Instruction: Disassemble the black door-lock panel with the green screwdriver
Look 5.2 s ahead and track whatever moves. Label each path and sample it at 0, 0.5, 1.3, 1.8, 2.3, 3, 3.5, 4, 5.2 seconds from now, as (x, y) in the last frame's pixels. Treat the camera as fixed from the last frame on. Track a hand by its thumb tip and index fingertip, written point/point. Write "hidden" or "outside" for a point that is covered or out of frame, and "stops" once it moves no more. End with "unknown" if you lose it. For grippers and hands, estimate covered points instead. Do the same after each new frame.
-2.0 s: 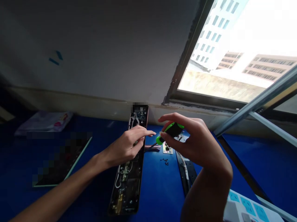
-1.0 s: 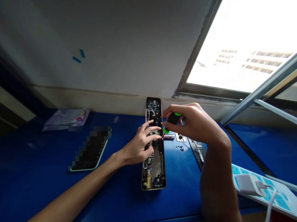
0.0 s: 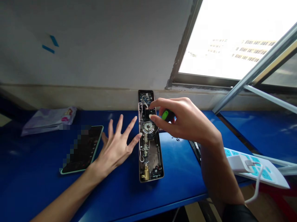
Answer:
green and black screwdriver: (164, 119) (164, 121) (165, 120) (166, 119) (164, 118) (166, 118) (166, 118) (167, 120) (173, 115)
left hand: (141, 134)/(135, 117) (139, 132)/(137, 115) (143, 137)/(146, 123) (142, 136)/(146, 123) (142, 136)/(146, 122) (139, 133)/(128, 116) (146, 141)/(139, 119) (144, 139)/(139, 119) (148, 135)/(150, 123)
right hand: (153, 118)/(149, 110) (157, 118)/(143, 112) (158, 119)/(151, 111) (155, 118)/(151, 113) (152, 118)/(151, 112) (163, 115)/(152, 109) (165, 119)/(149, 109) (164, 118)/(150, 112) (173, 115)/(158, 103)

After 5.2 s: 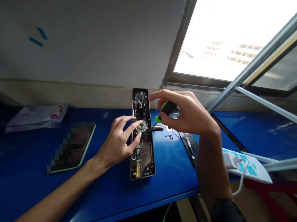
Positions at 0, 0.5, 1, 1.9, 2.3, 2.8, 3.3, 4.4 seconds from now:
green and black screwdriver: (163, 113) (184, 106) (188, 111) (185, 114) (185, 118) (179, 117) (169, 114) (189, 117)
left hand: (140, 133)/(143, 121) (162, 127)/(162, 128) (160, 126)/(160, 127) (159, 127)/(159, 131) (159, 129)/(160, 133) (162, 126)/(161, 128) (162, 126)/(156, 125) (165, 133)/(167, 135)
right hand: (163, 113)/(148, 101) (184, 106)/(171, 92) (188, 111)/(175, 101) (185, 114)/(172, 106) (184, 118)/(172, 110) (177, 119)/(170, 114) (166, 118)/(162, 116) (188, 120)/(188, 117)

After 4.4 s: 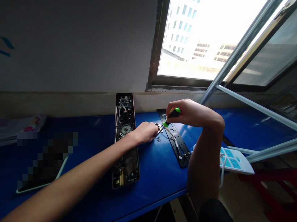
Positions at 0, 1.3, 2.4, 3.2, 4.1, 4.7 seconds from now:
green and black screwdriver: (169, 119) (147, 114) (141, 139) (139, 136) (137, 137) (137, 137)
left hand: (152, 137)/(154, 139) (123, 129)/(124, 117) (118, 131)/(116, 119) (116, 131)/(113, 120) (109, 109)/(110, 105) (109, 109)/(112, 106)
right hand: (168, 122)/(169, 119) (146, 114)/(151, 110) (142, 140)/(143, 141) (139, 135)/(140, 139) (124, 111)/(122, 111) (117, 108)/(115, 106)

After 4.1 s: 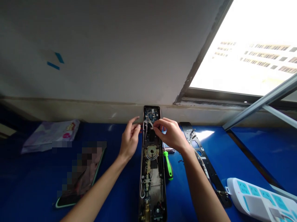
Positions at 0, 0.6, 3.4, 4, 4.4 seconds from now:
right hand: (156, 128)/(154, 129) (148, 123)/(146, 121) unknown

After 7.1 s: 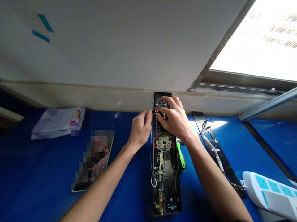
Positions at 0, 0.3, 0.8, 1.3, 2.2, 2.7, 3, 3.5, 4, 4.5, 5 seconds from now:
short white connector cable: (162, 109) (162, 109) (162, 109) (162, 109) (162, 109) (162, 109) (162, 109) (162, 109) (159, 108) (160, 108) (167, 99)
left hand: (152, 110)/(156, 116) (156, 112)/(159, 109) (156, 112)/(160, 110) (147, 109)/(154, 112) (145, 118)/(139, 108) (152, 108)/(150, 102) (154, 109)/(153, 102) (154, 109)/(153, 101) (157, 108)/(154, 98) (157, 107)/(157, 99) (157, 106)/(156, 97)
right hand: (158, 113)/(153, 111) (158, 113)/(153, 118) (157, 112)/(153, 118) (153, 117)/(147, 116) (171, 111)/(167, 111) (163, 116)/(163, 115) (163, 115)/(164, 117) (162, 114)/(165, 115) (166, 106)/(164, 105) (166, 105)/(164, 106) (174, 101)/(173, 102)

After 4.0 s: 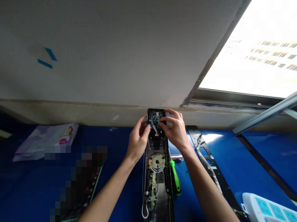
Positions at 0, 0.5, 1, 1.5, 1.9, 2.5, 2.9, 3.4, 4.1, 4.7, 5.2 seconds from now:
short white connector cable: (154, 125) (154, 125) (159, 117) (188, 148) (185, 149) hidden hidden hidden hidden hidden hidden
left hand: (151, 125)/(148, 115) (151, 125)/(152, 116) (151, 124)/(151, 114) (186, 155)/(189, 153) (187, 159)/(189, 156) (156, 127)/(157, 117) (160, 131)/(161, 120) (158, 131)/(161, 121) (155, 128)/(158, 119) stops
right hand: (161, 123)/(159, 122) (161, 121)/(159, 122) (167, 119)/(166, 119) (195, 149)/(195, 148) (188, 145)/(190, 144) (174, 138)/(173, 134) (168, 141)/(167, 137) (168, 139)/(164, 139) (164, 135)/(160, 131) (165, 137)/(162, 137) (165, 138)/(159, 138)

